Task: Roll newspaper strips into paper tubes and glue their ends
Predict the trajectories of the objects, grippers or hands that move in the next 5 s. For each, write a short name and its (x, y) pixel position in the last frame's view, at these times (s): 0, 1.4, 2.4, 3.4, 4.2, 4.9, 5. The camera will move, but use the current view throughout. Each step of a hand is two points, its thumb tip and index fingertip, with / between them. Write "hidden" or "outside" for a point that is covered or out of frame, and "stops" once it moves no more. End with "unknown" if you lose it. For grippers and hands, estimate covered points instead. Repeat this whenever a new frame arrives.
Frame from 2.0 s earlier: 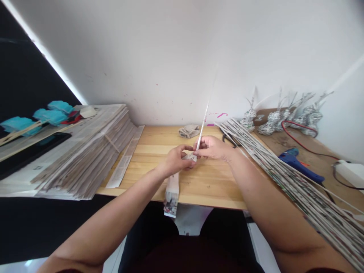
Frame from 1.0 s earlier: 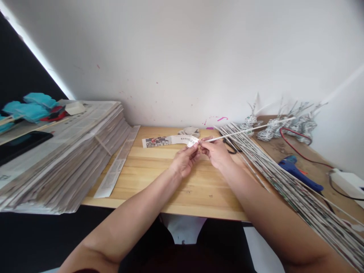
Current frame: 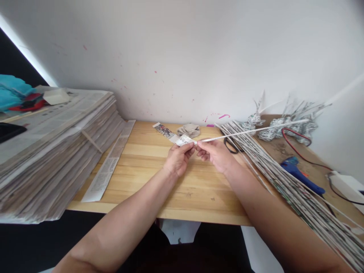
partly rolled newspaper strip tube: (196, 143) (206, 152) (208, 155) (204, 153) (205, 149) (202, 151) (202, 151)
left hand: (195, 143)/(191, 141) (204, 154)/(203, 150) (205, 154)/(204, 153) (206, 154)/(202, 154) (189, 139)/(191, 143) (203, 147)/(199, 147) (203, 147)/(198, 147)
right hand: (197, 143)/(199, 146) (208, 150)/(209, 155) (209, 155)/(209, 158) (206, 158)/(207, 158) (206, 153)/(210, 155) (204, 153)/(205, 155) (203, 152)/(205, 155)

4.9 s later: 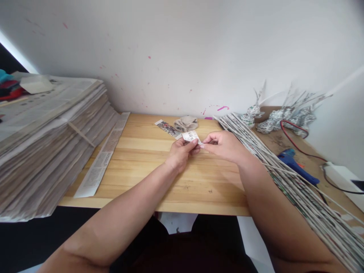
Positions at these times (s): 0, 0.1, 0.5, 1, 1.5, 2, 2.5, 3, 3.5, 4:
left hand: (201, 139)/(197, 140) (201, 139)/(196, 139) (202, 140)/(197, 140) (200, 140)/(194, 139) (203, 143)/(197, 140) (202, 142)/(194, 138) (202, 142)/(195, 140) (194, 137)/(189, 136) stops
right hand: (202, 145)/(203, 147) (201, 145)/(203, 147) (201, 144)/(205, 149) (200, 145)/(203, 148) (202, 145)/(204, 149) (201, 145)/(203, 149) (201, 145)/(204, 151) (198, 142)/(194, 141) (200, 142)/(197, 142) (199, 144)/(200, 146)

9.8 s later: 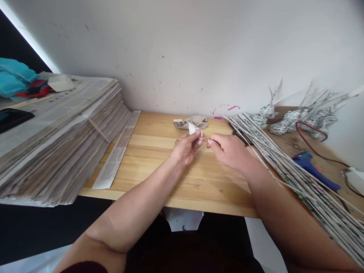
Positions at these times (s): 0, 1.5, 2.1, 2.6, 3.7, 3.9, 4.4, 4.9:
right hand: (210, 141)/(210, 146) (209, 142)/(206, 143) (207, 142)/(206, 145) (206, 142)/(207, 147) (206, 143)/(207, 148) (206, 143)/(206, 149) (204, 145)/(204, 145) (207, 141)/(207, 148)

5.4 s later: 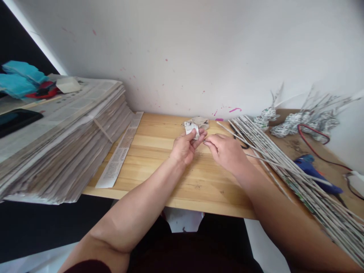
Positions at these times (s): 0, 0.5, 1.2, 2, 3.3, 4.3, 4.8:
partly rolled newspaper strip tube: (205, 142) (196, 139) (188, 138) stops
left hand: (196, 130)/(199, 128) (185, 128)/(188, 126) (179, 125)/(182, 123) stops
right hand: (207, 143)/(205, 145) (195, 142)/(196, 142) (190, 138)/(189, 142) (190, 137)/(189, 141) (188, 139)/(190, 139) (186, 140)/(187, 139) (188, 139)/(191, 143)

